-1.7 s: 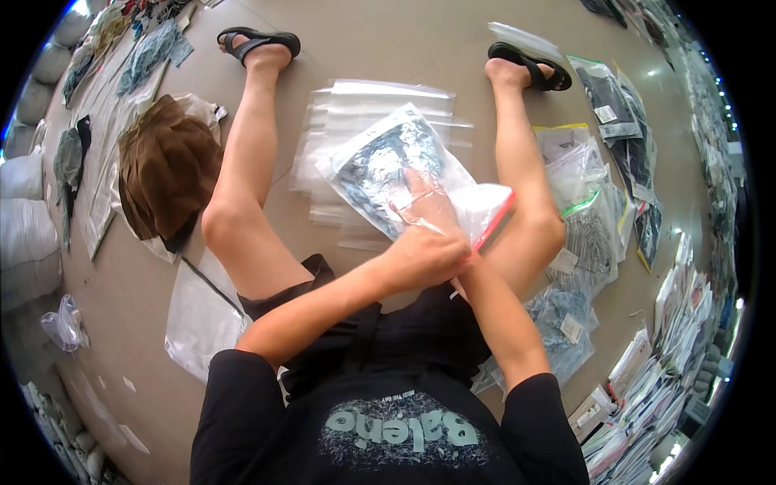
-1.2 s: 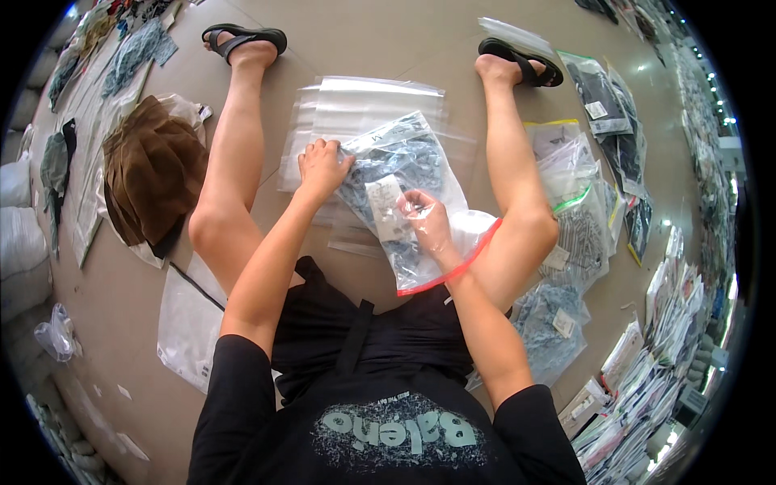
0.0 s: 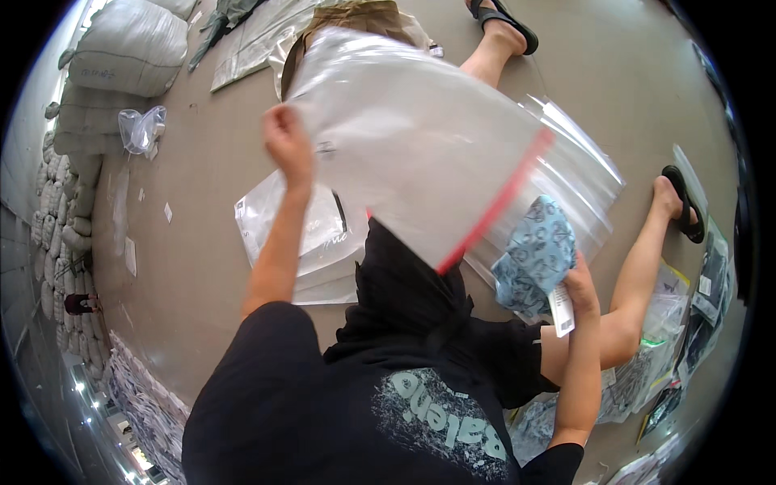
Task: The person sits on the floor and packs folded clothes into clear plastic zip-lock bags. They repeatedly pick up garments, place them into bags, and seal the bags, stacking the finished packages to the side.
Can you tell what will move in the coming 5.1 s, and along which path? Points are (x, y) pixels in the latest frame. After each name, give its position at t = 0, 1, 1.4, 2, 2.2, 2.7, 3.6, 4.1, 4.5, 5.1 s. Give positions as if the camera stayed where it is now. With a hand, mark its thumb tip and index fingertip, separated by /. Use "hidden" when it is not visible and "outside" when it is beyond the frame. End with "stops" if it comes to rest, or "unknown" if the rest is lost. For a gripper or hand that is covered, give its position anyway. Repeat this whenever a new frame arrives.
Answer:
plastic bag with red zipper: (412, 145) (358, 202) stops
blue patterned garment: (536, 257) (535, 350) (533, 315) (529, 313) (524, 316) (516, 312) (492, 249) (512, 235) (540, 192) (548, 193)
clear plastic bag: hidden (600, 227) (611, 254) (600, 245) (595, 242) (574, 224) (568, 208) (547, 191) (536, 192) (548, 200)
left hand: (291, 112)/(293, 113) (503, 312)/(508, 309) (524, 279)/(527, 278) (519, 292)/(520, 286) (517, 298)/(518, 293) (458, 231)/(463, 227) (506, 241)/(522, 232) (519, 233)/(534, 220) (522, 262)/(555, 253) (513, 247)/(545, 235)
right hand: (553, 265)/(553, 239) (575, 376)/(576, 348) (534, 316)/(536, 316) (529, 319)/(529, 317) (524, 322)/(524, 320) (536, 328)/(532, 314) (513, 271)/(517, 251) (526, 231)/(531, 210) (551, 187)/(572, 173) (532, 229)/(558, 222)

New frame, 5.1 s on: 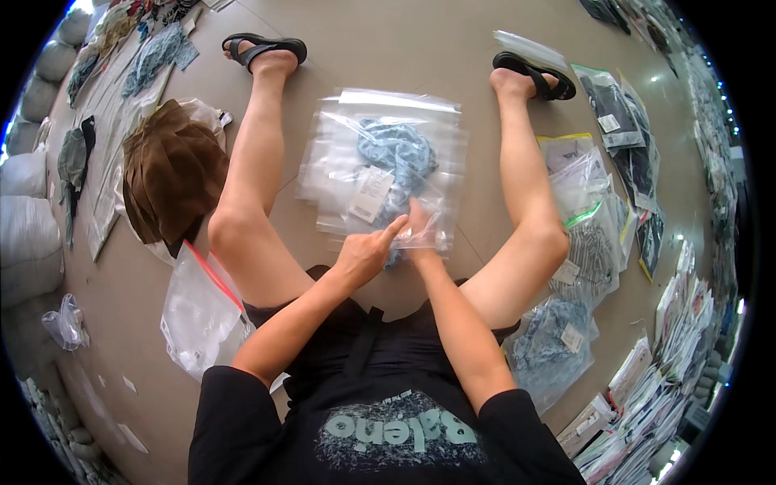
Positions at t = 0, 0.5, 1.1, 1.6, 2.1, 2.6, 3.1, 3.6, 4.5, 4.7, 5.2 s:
blue patterned garment: (394, 167) (393, 152) (394, 148) (392, 150) (397, 151) (437, 125) (603, 335) (561, 337) stops
clear plastic bag: (388, 179) (384, 172) (387, 166) (385, 170) (387, 171) (450, 138) (591, 354) (561, 347) stops
plastic bag with green zipper: (590, 252) (590, 252) (590, 252) (590, 252) (590, 252) (590, 252) (590, 252) (590, 259) (355, 143) (344, 146) (356, 165)
gray and white striped garment: (590, 255) (590, 255) (590, 255) (590, 255) (590, 255) (590, 255) (590, 255) (591, 266) (340, 135) (335, 138) (347, 160)
left hand: (383, 243)/(401, 213) (364, 231)/(365, 229) (422, 243)/(419, 227) (411, 237)/(416, 234) (353, 245)/(353, 244) (370, 237)/(365, 225) (364, 215)/(371, 186) (355, 212)/(359, 190) (352, 191)/(354, 192) (372, 213)/(373, 225) (378, 245)/(378, 254)
right hand: (396, 211)/(418, 187) (391, 205)/(396, 199) (447, 220)/(458, 227) (450, 226)/(457, 234) (418, 153)/(439, 156) (477, 103)/(486, 99) (622, 337)/(630, 324) (574, 235)/(598, 241) (391, 201)/(392, 210) (384, 211)/(379, 222) (407, 192)/(408, 202)

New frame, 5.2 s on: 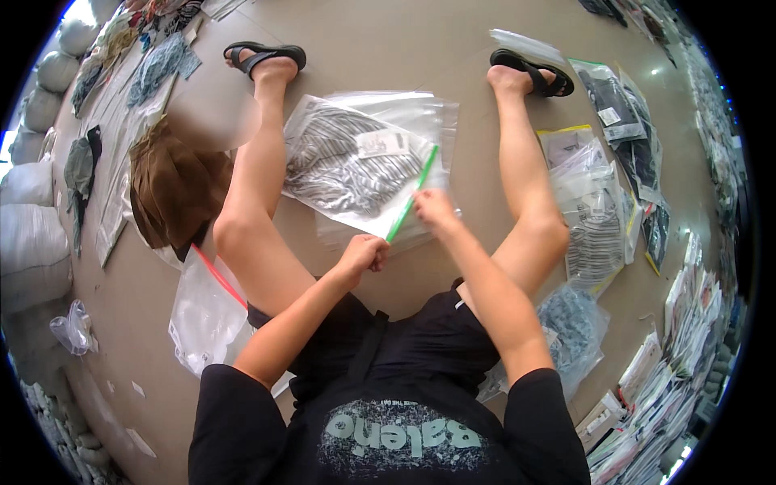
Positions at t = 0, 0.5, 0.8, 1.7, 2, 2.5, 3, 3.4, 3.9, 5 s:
plastic bag with green zipper: (358, 166) (361, 175) (360, 174) (354, 173) (348, 169) (356, 180) (356, 175) (356, 176) (354, 180) (202, 306)
gray and white striped garment: (348, 161) (353, 175) (352, 174) (343, 170) (338, 164) (347, 174) (349, 170) (350, 173) (344, 175) (450, 267)
left hand: (383, 245)/(382, 254) (404, 244)/(385, 242) (397, 231)/(395, 223) (401, 220)/(390, 224) (414, 221)/(406, 220) (325, 211)/(324, 211) (323, 207)/(333, 202) (314, 205)/(332, 200) (305, 198)/(345, 194) (177, 336)/(180, 335)
right hand: (411, 191)/(412, 202) (449, 179)/(449, 187) (447, 181)/(447, 190) (394, 189)/(393, 161) (374, 187)/(381, 156) (368, 186)/(399, 149) (365, 184)/(397, 150) (358, 187)/(386, 174) (342, 208)/(358, 168) (501, 296)/(478, 264)

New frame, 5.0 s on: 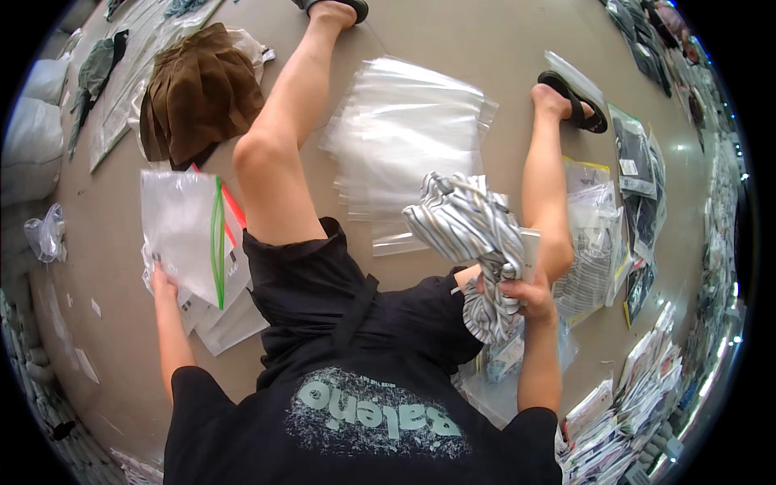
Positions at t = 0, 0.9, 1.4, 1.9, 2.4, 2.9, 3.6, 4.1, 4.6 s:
plastic bag with green zipper: (184, 233) (192, 252) stops
gray and white striped garment: (475, 242) (462, 326) (472, 316) (465, 321) (461, 316) (463, 316) (470, 315) (442, 304) (407, 226)
clear plastic bag: (410, 152) (426, 186) (463, 228) (444, 230) (446, 227) (445, 228) (440, 235) (432, 248) (403, 180)
left hand: (151, 259)/(154, 258) (438, 241)/(441, 236) (418, 270)/(424, 265) (394, 273)/(393, 267) (420, 285)/(420, 282) (409, 290)/(407, 286) (343, 239)/(353, 237) (396, 215)/(401, 219) (398, 198)/(404, 177)
right hand: (503, 289)/(488, 253) (472, 338)/(470, 308) (459, 312)/(451, 285) (438, 315)/(436, 290) (433, 315)/(429, 294) (432, 317)/(430, 307) (443, 319)/(432, 293) (430, 324)/(412, 300) (440, 264)/(439, 223)

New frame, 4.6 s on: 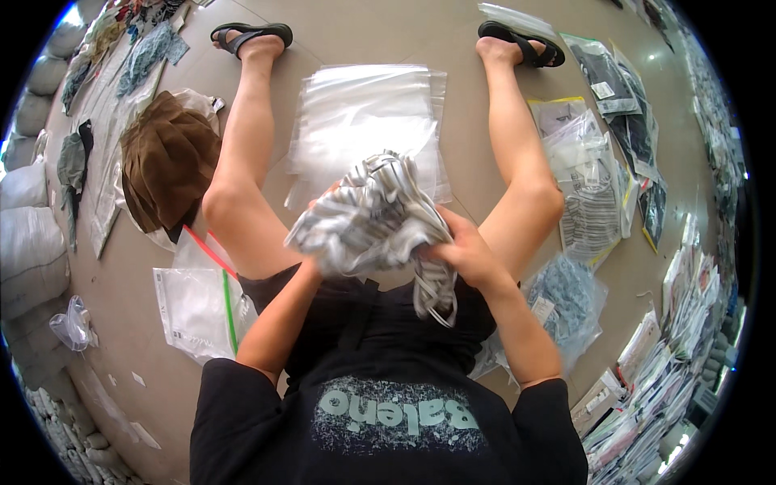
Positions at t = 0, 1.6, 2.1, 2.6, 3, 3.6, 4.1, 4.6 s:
gray and white striped garment: (376, 224) (355, 144) (372, 130) (382, 142) (385, 134) stops
clear plastic bag: (358, 182) (337, 138) (365, 134) (382, 146) stops
left hand: (365, 199)/(364, 178) (345, 194)/(352, 171) (347, 200)/(347, 193) (345, 213)/(343, 207) (345, 198)/(349, 191) (417, 235)/(415, 221) (428, 223)/(424, 212) (409, 217)/(406, 216)
right hand: (425, 251)/(413, 210) (372, 150)/(370, 134) (374, 139)/(409, 111) (387, 169)/(399, 135) (394, 230)/(391, 214) (430, 222)/(429, 217) (435, 211)/(433, 205) (437, 205)/(434, 206)

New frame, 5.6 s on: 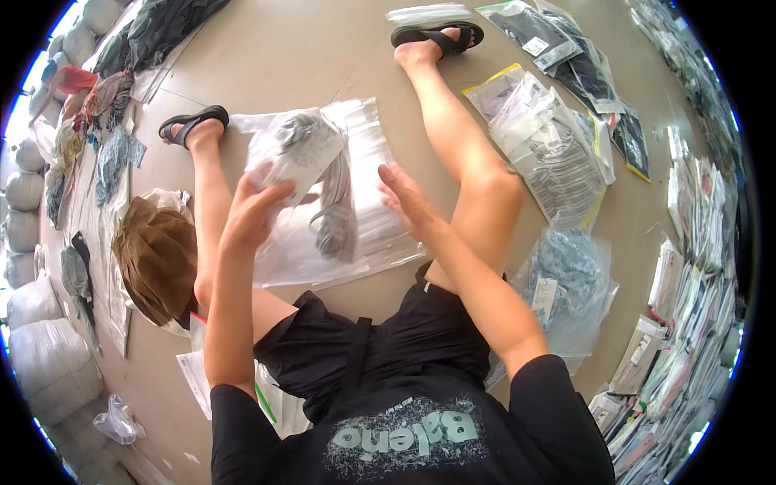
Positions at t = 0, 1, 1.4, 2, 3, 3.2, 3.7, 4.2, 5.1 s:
gray and white striped garment: (313, 170) (577, 298) (580, 263) stops
clear plastic bag: (303, 188) (577, 308) (581, 278) stops
plastic bag with yellow zipper: (552, 152) (552, 152) (550, 144) (479, 29) (290, 167) (290, 169) (307, 200) (309, 200) (304, 194)
gray and white striped garment: (558, 164) (558, 164) (559, 154) (483, 40) (298, 170) (297, 172) (316, 202) (310, 200) (320, 199)
left hand: (291, 183)/(293, 153) (346, 235)/(344, 208) (331, 230)/(326, 207) (347, 171)/(331, 134) (328, 220)/(335, 230) (326, 225)/(329, 239) (329, 267)/(321, 284) (349, 232)/(338, 232) (349, 227)/(338, 233)
right hand: (380, 172)/(388, 168) (612, 277)/(612, 269) (543, 170)/(567, 165) (504, 11)/(499, 8) (328, 221)/(334, 231) (330, 218)/(337, 229) (373, 167)/(381, 174) (372, 187)/(383, 195) (274, 180)/(275, 158)

